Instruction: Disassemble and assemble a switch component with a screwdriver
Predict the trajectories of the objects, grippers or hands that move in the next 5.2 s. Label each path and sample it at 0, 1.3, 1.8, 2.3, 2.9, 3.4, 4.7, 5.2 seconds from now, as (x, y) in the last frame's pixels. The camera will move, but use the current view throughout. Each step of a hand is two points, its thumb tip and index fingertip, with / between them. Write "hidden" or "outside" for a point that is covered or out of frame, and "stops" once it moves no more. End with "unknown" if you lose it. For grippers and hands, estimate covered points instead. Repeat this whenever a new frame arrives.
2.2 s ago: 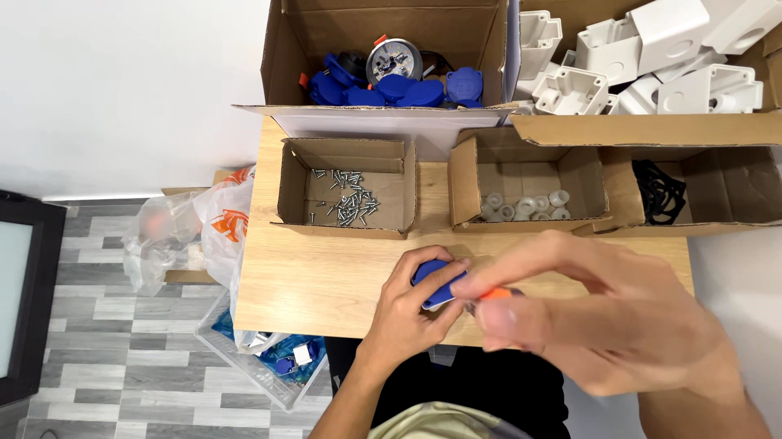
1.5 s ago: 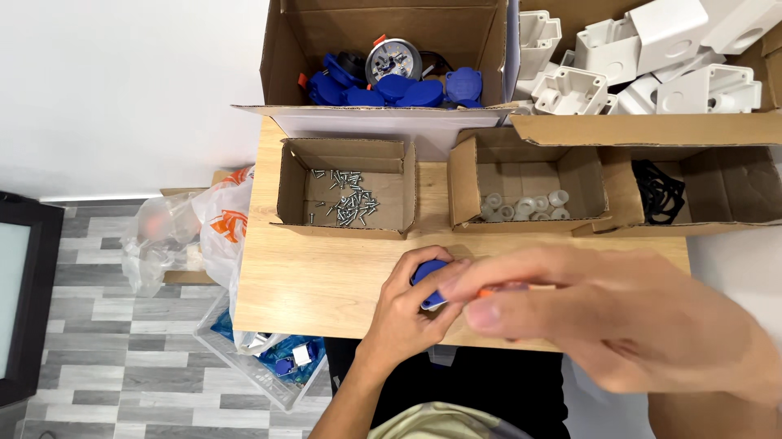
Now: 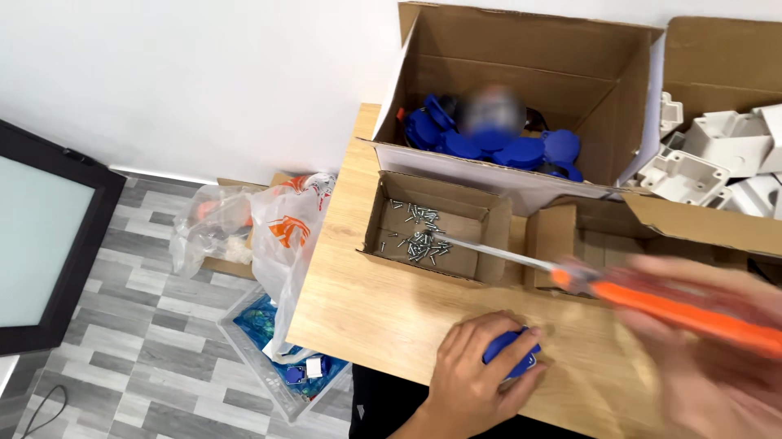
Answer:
orange-handled screwdriver: (635, 296) (621, 294) (642, 321) (623, 391) (623, 415) outside (703, 429) (679, 414)
blue and white switch component: (512, 352) (509, 357) (506, 357) (506, 357) (506, 357) (506, 357) (529, 342) (526, 347)
small silver screw: hidden (444, 232) (454, 258) (443, 344) (436, 362) (454, 403) (566, 379) (572, 382)
left hand: (541, 358)/(537, 332) (519, 386)/(498, 332) (434, 336)/(424, 300) (442, 350)/(445, 342) (434, 366)/(439, 361) (456, 413)/(459, 407) (553, 371)/(556, 347) (562, 374)/(561, 349)
right hand: (623, 289)/(646, 274) (634, 305)/(727, 321) (685, 345)/(758, 348) (660, 404)/(730, 405) (655, 432)/(699, 425) outside outside/(736, 409) outside/(673, 393)

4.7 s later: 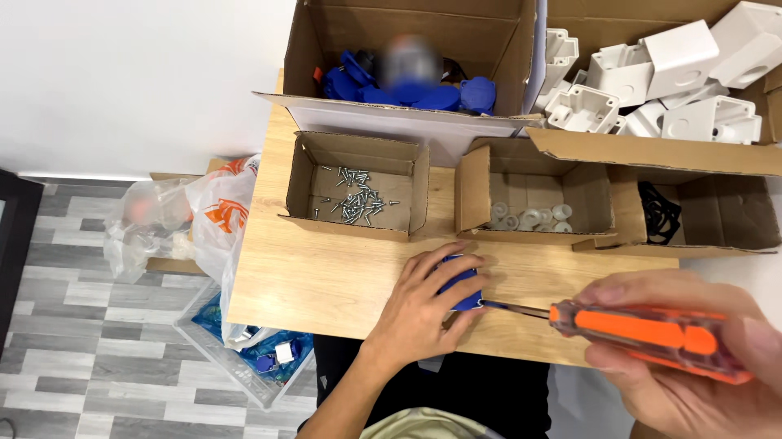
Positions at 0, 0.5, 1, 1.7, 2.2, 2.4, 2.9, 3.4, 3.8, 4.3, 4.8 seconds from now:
orange-handled screwdriver: (593, 322) (570, 311) (565, 313) (562, 301) (562, 303) (568, 310) (567, 313) (561, 312) stops
right hand: (598, 346)/(616, 298) (559, 336)/(563, 293) (604, 331)/(590, 282) (550, 317)/(590, 258) (541, 337)/(594, 263) (528, 318)/(590, 296) (587, 327)/(600, 278) (536, 312)/(605, 324) (572, 334)/(597, 273) (525, 304)/(600, 301) (573, 330)/(579, 278)

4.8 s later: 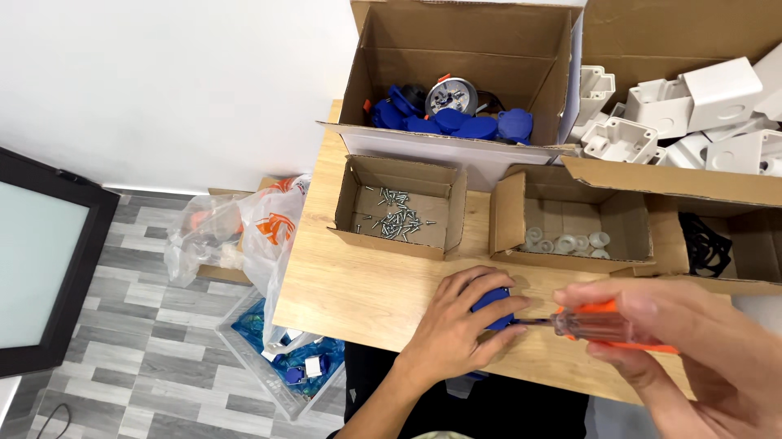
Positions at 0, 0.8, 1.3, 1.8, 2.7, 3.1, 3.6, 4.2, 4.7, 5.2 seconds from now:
orange-handled screwdriver: (586, 324) (577, 335) (578, 329) (575, 328) (571, 328) (575, 328) (572, 330) (573, 348) (574, 336) (580, 335)
right hand: (604, 345)/(608, 291) (589, 352)/(556, 293) (541, 330)/(613, 309) (584, 348)/(602, 290) (605, 345)/(581, 292) (542, 324)/(597, 296) (588, 345)/(586, 313) (594, 361)/(546, 312) (543, 340)/(603, 303) (599, 343)/(593, 316)

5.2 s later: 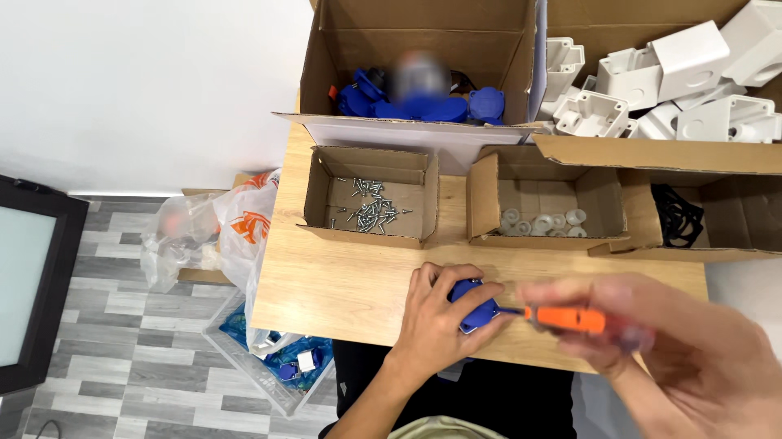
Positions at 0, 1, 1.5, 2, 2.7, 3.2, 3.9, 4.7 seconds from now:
orange-handled screwdriver: (556, 318) (603, 330) hidden hidden (589, 292) (468, 205) (601, 331) (503, 384)
small silver screw: (407, 212) (407, 212) (407, 212) (407, 212) (407, 212) (408, 205) (408, 305) (367, 310)
left hand: (513, 311)/(499, 287) (503, 298)/(497, 282) (500, 295)/(499, 281) (495, 297)/(498, 288) (505, 290)/(503, 285) (509, 307)/(486, 267) (413, 312)/(408, 275) (365, 313)/(370, 297)
right hand: (575, 325)/(567, 298) (639, 297)/(632, 291) unknown

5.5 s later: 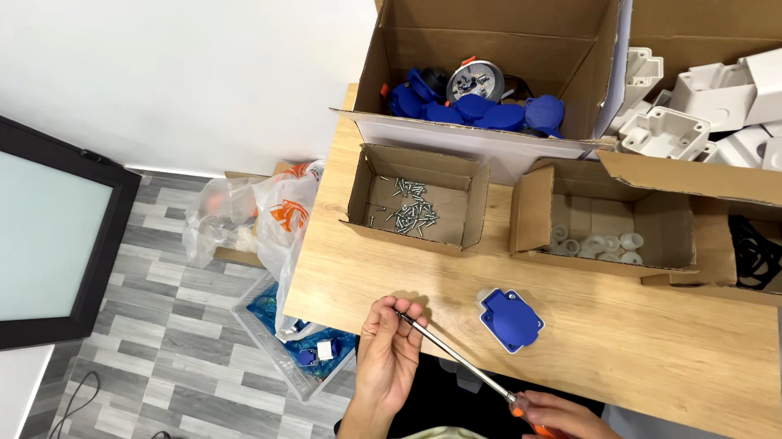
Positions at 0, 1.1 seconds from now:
orange-handled screwdriver: (523, 410) (544, 432)
small silver screw: (395, 310) (399, 340)
left hand: (389, 309)/(394, 300) (393, 332)/(412, 332)
right hand: outside/(525, 416) outside

